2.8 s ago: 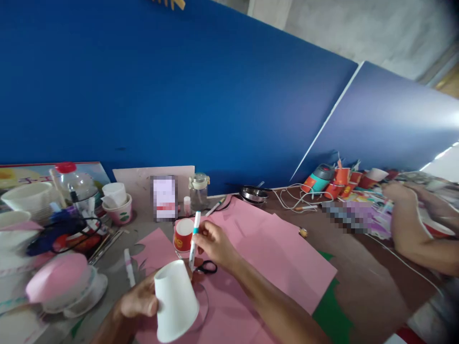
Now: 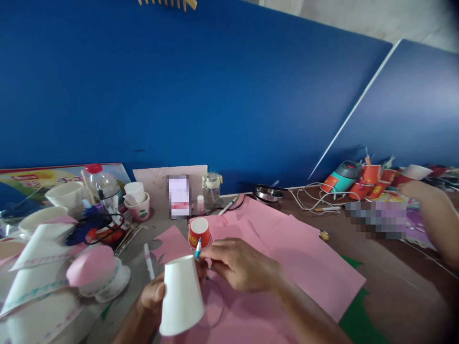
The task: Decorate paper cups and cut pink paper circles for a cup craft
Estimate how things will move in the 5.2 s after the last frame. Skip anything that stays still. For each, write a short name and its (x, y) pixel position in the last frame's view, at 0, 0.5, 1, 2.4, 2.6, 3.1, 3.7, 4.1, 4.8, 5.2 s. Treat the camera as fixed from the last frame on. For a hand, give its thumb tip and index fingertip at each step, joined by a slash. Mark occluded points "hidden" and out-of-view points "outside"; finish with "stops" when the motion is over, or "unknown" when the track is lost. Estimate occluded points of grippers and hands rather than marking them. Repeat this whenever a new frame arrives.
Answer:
white paper cup: (181, 295) (183, 296) (191, 288) (212, 274) (211, 273) (211, 272) (211, 271) (211, 269) (212, 269) (209, 272)
white marker with teal tip: (198, 251) (196, 247) (220, 232) (251, 269) (246, 262) stops
left hand: (160, 288)/(193, 274) (160, 294)/(184, 275) (173, 285)/(203, 262) (206, 278)/(217, 252) (207, 277)/(217, 254) (206, 275)/(217, 251) (205, 272)/(216, 248) (206, 271)/(216, 247) (204, 269)/(215, 247) (208, 277)/(216, 250)
right hand: (214, 265)/(201, 270) (212, 274)/(198, 274) (233, 232)/(218, 215) (232, 259)/(228, 255) (233, 259)/(228, 260) (235, 255)/(230, 268) (231, 253)/(225, 257) (228, 256)/(222, 257) (231, 255)/(226, 257) (229, 259)/(223, 261)

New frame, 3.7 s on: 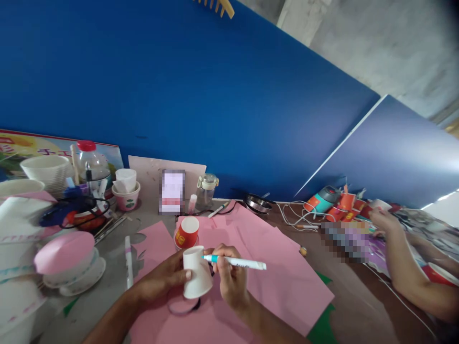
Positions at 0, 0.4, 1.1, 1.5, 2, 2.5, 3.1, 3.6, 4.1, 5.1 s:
white marker with teal tip: (235, 262) (234, 263) (235, 262) (233, 265) (235, 264) (233, 268) (234, 266) (233, 269) stops
left hand: (192, 272)/(205, 249) (192, 271)/(205, 249) (191, 269)/(204, 248) (193, 278)/(203, 252) (192, 277)/(202, 252) (192, 276)/(200, 247) (191, 276)/(196, 242) (193, 278)/(200, 252) stops
right hand: (222, 256)/(214, 259) (218, 259)/(212, 258) (221, 257)/(215, 260) (219, 261)/(212, 263) (218, 260)/(213, 260) (217, 264)/(211, 262) (219, 260)/(212, 262) (216, 265)/(211, 263) stops

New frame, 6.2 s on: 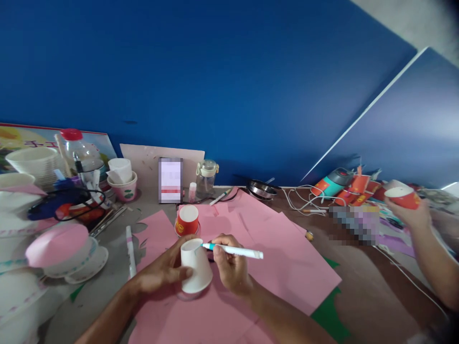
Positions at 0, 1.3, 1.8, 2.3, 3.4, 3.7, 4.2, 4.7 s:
right hand: (215, 247)/(211, 247) (220, 240)/(215, 244) (220, 242)/(215, 248) (218, 255)/(212, 258) (218, 252)/(213, 255) (216, 251)/(212, 255) (220, 247)/(215, 252) (229, 237)/(221, 228)

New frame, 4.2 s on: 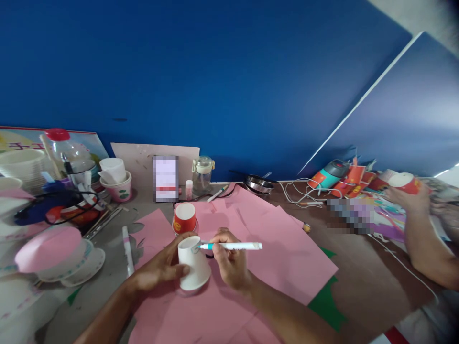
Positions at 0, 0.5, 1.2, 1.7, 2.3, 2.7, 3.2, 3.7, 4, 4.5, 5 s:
white marker with teal tip: (230, 247) (237, 245) (227, 265) (220, 260) (209, 265) (221, 274) (220, 286) (221, 274) stops
left hand: (187, 267)/(196, 238) (187, 266)/(196, 236) (186, 271)/(196, 232) (182, 255)/(189, 223) (189, 259)/(200, 230) (193, 262)/(202, 236) (192, 263)/(201, 238) stops
right hand: (217, 243)/(212, 249) (226, 233)/(217, 224) (215, 254)/(207, 240) (199, 271)/(207, 227) (187, 281)/(196, 245) (206, 275)/(206, 248) (213, 294)/(200, 257) (213, 274)/(200, 254) (212, 269)/(201, 253) stops

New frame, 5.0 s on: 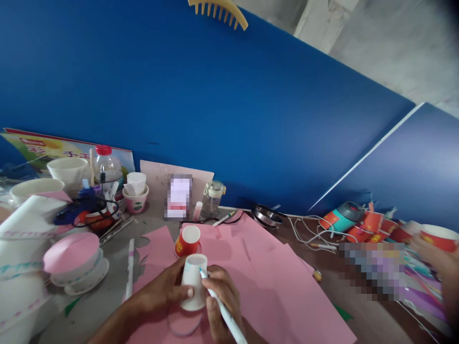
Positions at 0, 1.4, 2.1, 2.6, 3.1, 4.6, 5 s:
white marker with teal tip: (223, 310) (226, 310) (229, 308) (230, 302) (231, 312) (229, 306) (233, 298)
right hand: (214, 301)/(203, 285) (216, 298)/(205, 283) (216, 294)/(207, 281) (218, 290)/(207, 278) (218, 303)/(207, 286) (216, 295)/(205, 286) (223, 289)/(209, 280)

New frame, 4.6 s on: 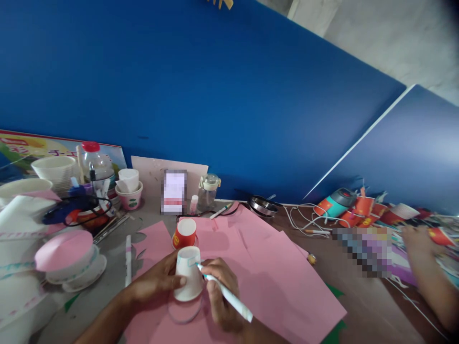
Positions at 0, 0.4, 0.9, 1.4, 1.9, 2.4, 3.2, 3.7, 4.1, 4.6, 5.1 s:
white marker with teal tip: (224, 291) (228, 284) (222, 297) (227, 289) (227, 291) (231, 283) (225, 289) (217, 305) (218, 299) stops
right hand: (212, 283)/(201, 275) (218, 276)/(205, 269) (209, 290)/(198, 277) (215, 279)/(203, 271) (215, 283)/(202, 273) (223, 275)/(213, 260) (216, 281)/(207, 266) (205, 305)/(198, 274) (208, 293)/(199, 268) (204, 293)/(196, 271) (204, 294)/(197, 272)

